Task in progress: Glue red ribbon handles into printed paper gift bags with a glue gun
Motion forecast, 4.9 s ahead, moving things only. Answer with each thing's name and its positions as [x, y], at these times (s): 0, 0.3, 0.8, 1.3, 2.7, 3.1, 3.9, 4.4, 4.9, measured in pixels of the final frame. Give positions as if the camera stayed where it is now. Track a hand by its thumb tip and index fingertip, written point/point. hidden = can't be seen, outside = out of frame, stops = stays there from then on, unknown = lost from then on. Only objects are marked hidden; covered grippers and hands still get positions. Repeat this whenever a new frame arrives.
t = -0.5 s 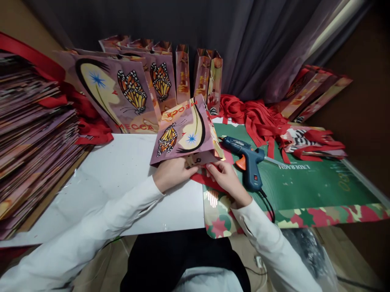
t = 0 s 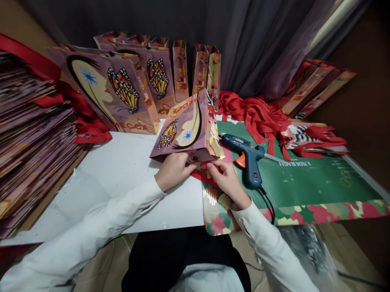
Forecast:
red ribbon handle: [205, 177] [204, 176] [204, 176] [203, 176] [208, 178] [205, 187] [205, 187] [223, 184] [218, 189]
left hand: [197, 163]/[195, 161] [197, 161]/[195, 158] [196, 162]/[190, 164] [200, 163]/[194, 159] [195, 168]/[197, 161] [177, 172]/[179, 165] [171, 183]/[189, 177] [172, 180]/[190, 170] [179, 181]/[195, 169]
right hand: [207, 164]/[206, 175] [207, 164]/[205, 175] [207, 164]/[204, 173] [207, 163]/[207, 171] [206, 157]/[203, 167] [210, 161]/[216, 144] [205, 139]/[194, 135] [189, 208]/[187, 185] [195, 210]/[188, 191]

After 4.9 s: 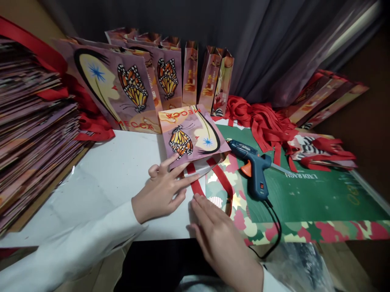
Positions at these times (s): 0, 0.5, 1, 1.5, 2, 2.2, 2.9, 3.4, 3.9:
red ribbon handle: [223, 199] [222, 199] [222, 200] [211, 209] [212, 214] [212, 214] [218, 211] stops
blue hot glue gun: [254, 164] [254, 164] [254, 164] [254, 164] [254, 164] [254, 164] [270, 158] [289, 189] [227, 173]
left hand: [183, 187]/[201, 175] [182, 186]/[200, 175] [182, 187]/[202, 176] [180, 188]/[201, 177] [180, 187]/[201, 176] [179, 188]/[201, 177] [179, 188]/[199, 178] [177, 188]/[198, 179] [174, 193]/[197, 181]
right hand: [198, 221]/[192, 199] [197, 222]/[187, 201] [208, 227]/[191, 207] [220, 200]/[218, 184] [212, 195]/[213, 175] [214, 192]/[210, 176] [259, 173]/[264, 169] [269, 214]/[268, 211] [231, 185]/[226, 183]

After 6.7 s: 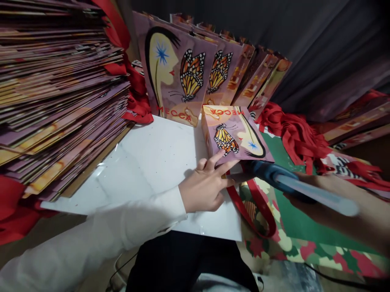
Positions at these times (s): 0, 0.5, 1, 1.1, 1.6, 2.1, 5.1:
blue hot glue gun: [277, 177] [307, 187] [292, 176] [281, 173] [262, 171] [271, 172] [293, 180]
left hand: [220, 192]/[240, 182] [219, 192]/[237, 184] [212, 190]/[236, 184] [211, 189]/[236, 184] [212, 187]/[234, 182] [209, 187]/[238, 182] [222, 193]/[239, 186]
right hand: [292, 196]/[302, 205] [309, 213]/[306, 205] [287, 195]/[278, 181] [282, 195]/[270, 180] [270, 189]/[257, 176] [277, 191]/[265, 177] [297, 206]/[293, 197]

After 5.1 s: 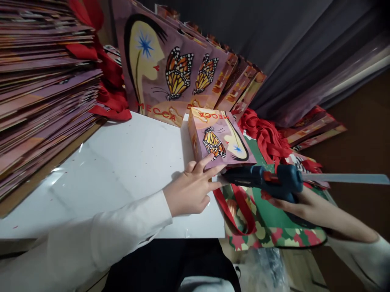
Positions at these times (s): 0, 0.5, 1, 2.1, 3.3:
blue hot glue gun: [267, 178] [267, 179] [290, 185] [293, 186] [289, 182]
left hand: [207, 193]/[223, 186] [205, 192]/[222, 186] [204, 191]/[223, 186] [211, 176]/[219, 174] [208, 173]/[215, 175]
right hand: [271, 200]/[267, 192] [281, 197]/[274, 186] [288, 200]/[300, 209] [294, 187]/[287, 193] [243, 171]/[237, 170]

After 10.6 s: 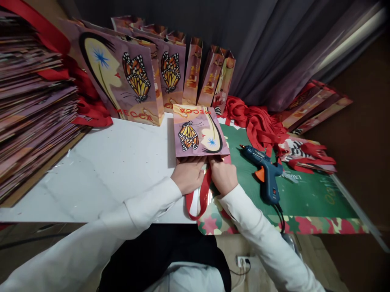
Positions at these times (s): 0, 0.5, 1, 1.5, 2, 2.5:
purple butterfly-print paper gift bag: [199, 133] [196, 133] [191, 131] [192, 129] [184, 134] [186, 135]
red ribbon handle: [197, 208] [195, 211] [193, 211] [198, 204] [194, 202] [192, 202]
left hand: [203, 169]/[207, 157] [190, 167]/[191, 160] [173, 160]/[177, 160] [176, 154]/[179, 157] [191, 165]/[195, 160] [167, 162]/[179, 164]
right hand: [215, 164]/[212, 157] [221, 166]/[220, 170] [219, 168]/[218, 168] [224, 162]/[217, 152] [207, 164]/[199, 159] [217, 163]/[207, 158]

